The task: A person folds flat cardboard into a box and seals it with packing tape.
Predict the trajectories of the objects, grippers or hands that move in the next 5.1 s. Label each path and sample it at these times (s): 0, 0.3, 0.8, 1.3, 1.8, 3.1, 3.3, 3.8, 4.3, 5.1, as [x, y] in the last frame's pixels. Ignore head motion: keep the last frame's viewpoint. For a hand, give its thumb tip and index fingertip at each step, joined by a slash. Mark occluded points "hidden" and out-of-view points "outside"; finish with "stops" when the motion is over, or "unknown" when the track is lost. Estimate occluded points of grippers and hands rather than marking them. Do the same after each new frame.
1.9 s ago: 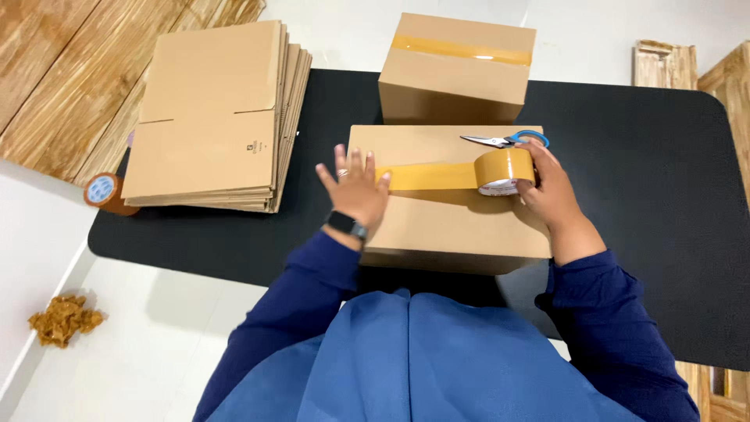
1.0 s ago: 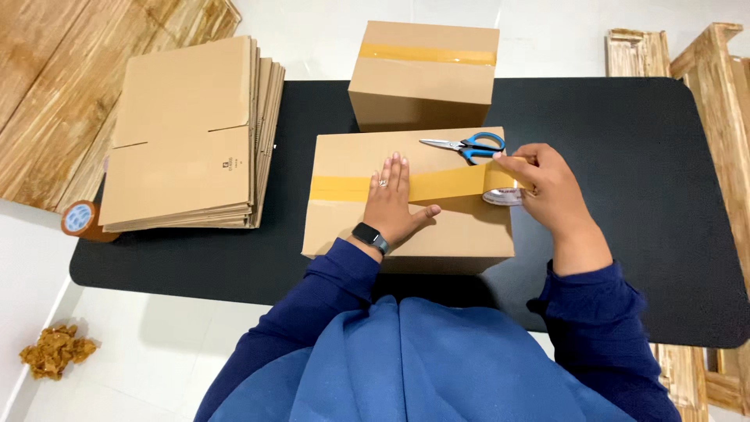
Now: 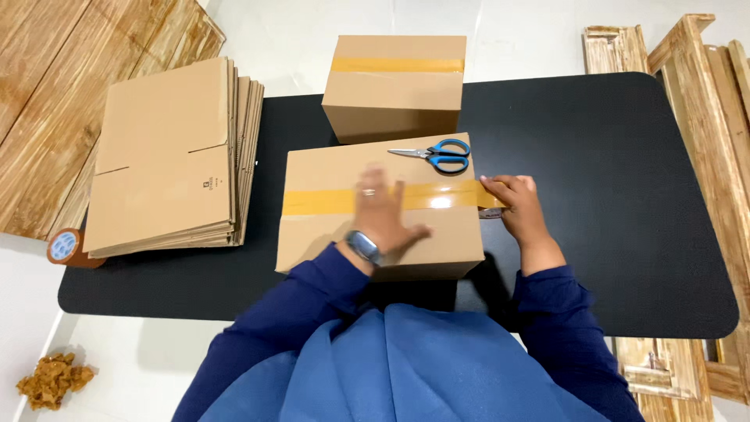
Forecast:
yellow-brown packing tape roll: [493, 198] [492, 200] [483, 208] [498, 202] [498, 206] [512, 206] [512, 206] [512, 204] [527, 189] [539, 171]
blue-handled scissors: [434, 155] [434, 155] [432, 153] [515, 139] [508, 266] [514, 259] [510, 256] [501, 242] [506, 241] [491, 252]
left hand: [431, 231]/[401, 179] [484, 236]/[481, 185] [488, 238]/[464, 199] [479, 209]/[481, 187] [499, 194]/[509, 189] [509, 193]/[521, 188] [508, 194]/[521, 189] [508, 195]/[520, 191] [520, 183]/[529, 175] [522, 176]/[532, 164]
right hand: [499, 197]/[482, 183] [497, 195]/[486, 175] [450, 154]/[448, 141] [503, 162]/[518, 134] [516, 271]/[506, 259] [531, 260]/[507, 255] [525, 255]/[503, 250] [505, 242]/[495, 241] [512, 242]/[502, 238] [493, 264]/[500, 262]

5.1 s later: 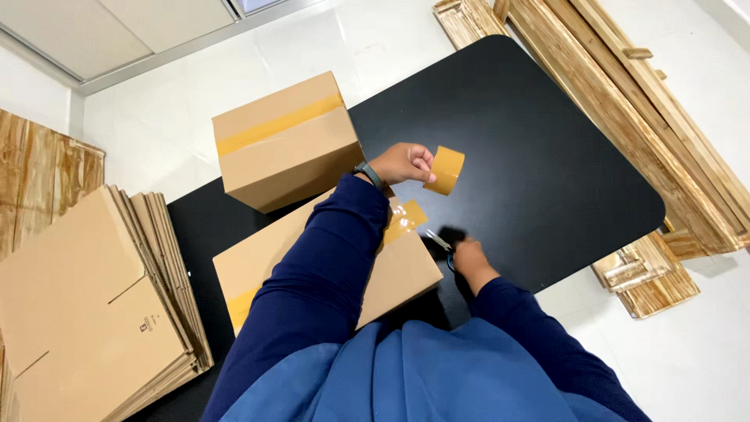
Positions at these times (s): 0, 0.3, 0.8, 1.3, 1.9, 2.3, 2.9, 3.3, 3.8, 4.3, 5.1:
brown cardboard box: [328, 267] [328, 267] [328, 267] [321, 269] [326, 270] [332, 264] [323, 272] [311, 239] [338, 251] [312, 225] [323, 257]
yellow-brown packing tape roll: [444, 170] [447, 168] [472, 223] [459, 234] stops
left hand: [433, 181]/[436, 166] [435, 182]/[437, 167] [391, 211]/[388, 180] [287, 320]/[263, 296] [287, 305]/[248, 286] [269, 305]/[213, 305] [204, 345]/[210, 314] [208, 376]/[243, 346] [224, 325]/[262, 307] [218, 343]/[232, 326] [247, 338]/[236, 305]
right hand: [453, 255]/[459, 250] [454, 190]/[454, 180] [472, 240]/[467, 239] [451, 244]/[455, 226] [363, 247]/[376, 210] [371, 236]/[399, 194] [391, 231]/[393, 215] [431, 225]/[408, 223] [418, 208]/[400, 223] [408, 247]/[406, 203] [395, 243]/[384, 220]

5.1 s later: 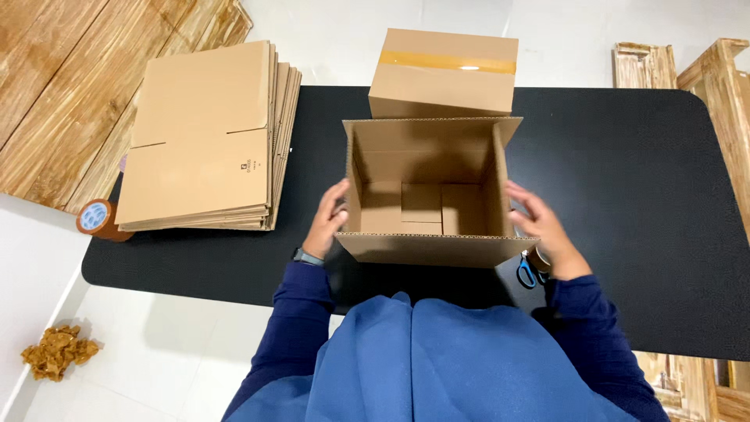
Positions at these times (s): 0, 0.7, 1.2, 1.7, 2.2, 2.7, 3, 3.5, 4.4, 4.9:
brown cardboard box: [430, 191] [436, 204] [437, 205] [432, 201] [435, 209] [442, 207] stops
yellow-brown packing tape roll: [544, 257] [544, 257] [544, 257] [544, 257] [544, 257] [544, 257] [544, 257] [548, 249] [429, 219] [423, 204]
left hand: [347, 212]/[348, 183] [364, 243]/[361, 236] [367, 231]/[328, 201] [370, 227]/[349, 206] [384, 228]/[373, 198] [449, 227]/[439, 197] [447, 227]/[439, 196] [442, 229]/[435, 196] [399, 204]/[415, 179] [431, 224]/[424, 202]
right hand: [508, 213]/[506, 190] [542, 270]/[493, 242] [499, 240]/[520, 221] [457, 153]/[465, 114] [436, 220]/[442, 199] [515, 226]/[529, 207] [558, 279]/[561, 265] [543, 268]/[545, 256] [437, 227]/[434, 207] [440, 213]/[443, 205]

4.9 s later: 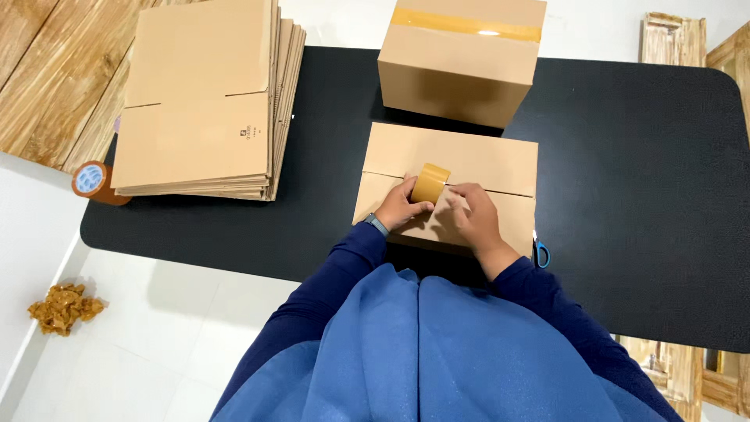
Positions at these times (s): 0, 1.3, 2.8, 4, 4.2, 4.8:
left hand: [437, 207]/[431, 183] [435, 201]/[432, 194] [440, 213]/[440, 203] [437, 208]/[437, 202] stops
right hand: [447, 198]/[452, 189] [440, 196]/[444, 186] [440, 200]/[446, 190] [426, 202]/[425, 194] stops

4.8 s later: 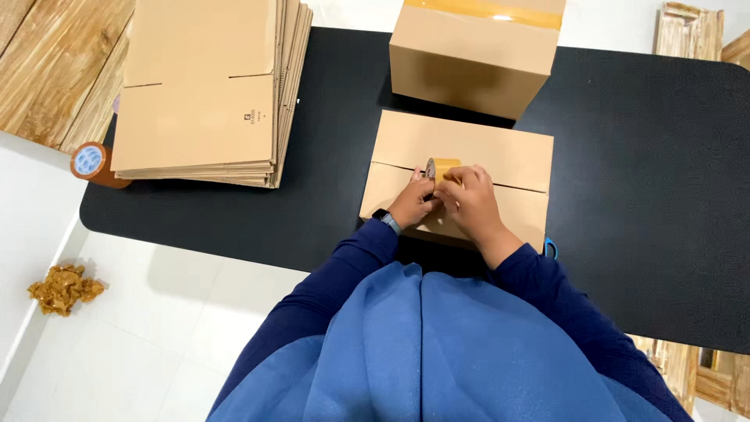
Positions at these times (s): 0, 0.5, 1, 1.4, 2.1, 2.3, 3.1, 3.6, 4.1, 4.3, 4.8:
yellow-brown packing tape roll: [443, 173] [442, 174] [440, 172] [436, 173] [422, 170] [404, 169] [405, 164] [407, 172] [411, 162] stops
left hand: [447, 199]/[441, 198] [448, 200]/[449, 190] [437, 192]/[437, 173] [424, 181]/[427, 176] [411, 173]/[407, 177] [377, 166]/[371, 172] [370, 156]/[349, 152] [386, 168]/[380, 165] [362, 162]/[347, 152] [356, 150]/[336, 143] [367, 163]/[357, 165]
right hand: [439, 192]/[442, 187] [439, 184]/[440, 185] [447, 183]/[443, 184] [464, 180]/[467, 160] [413, 207]/[433, 154] [415, 194]/[416, 155] [415, 172]/[415, 150] [415, 175]/[412, 157] [420, 171]/[421, 152] [418, 174]/[425, 153] [409, 169]/[409, 132]

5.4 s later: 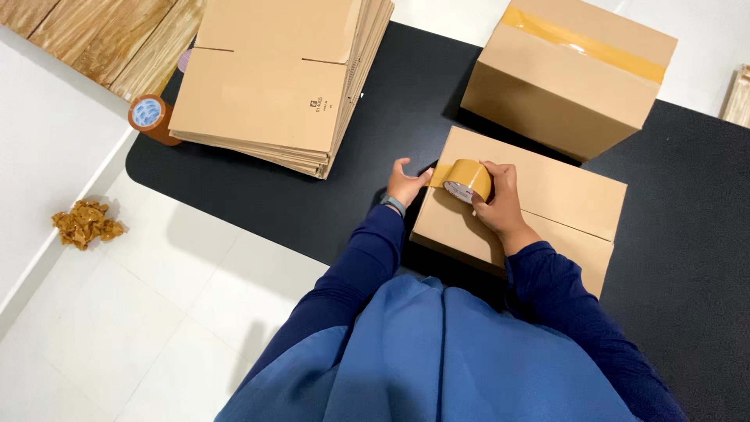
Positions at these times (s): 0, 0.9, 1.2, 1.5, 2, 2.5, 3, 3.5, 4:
brown cardboard box: [519, 212] [521, 214] [519, 217] [521, 214] [519, 225] [526, 232] [526, 234] [532, 236] [508, 227]
yellow-brown packing tape roll: [468, 182] [484, 181] [524, 192] [522, 195] [585, 214] [650, 248] [647, 282] [637, 294] [605, 277]
left hand: [430, 171]/[408, 161] [459, 205]/[433, 168] [456, 203]/[432, 167] [454, 199]/[454, 164] [459, 203]/[441, 156] [465, 201]/[454, 161] [470, 206]/[464, 165] [479, 205]/[467, 166] [455, 189]/[437, 160]
right hand: [475, 196]/[481, 161] [496, 191]/[491, 154] [538, 209]/[534, 164] [534, 207]/[546, 177] [581, 215]/[570, 199] [679, 259]/[671, 224] [659, 284]/[642, 264] [644, 293]/[626, 282] [606, 282]/[593, 263]

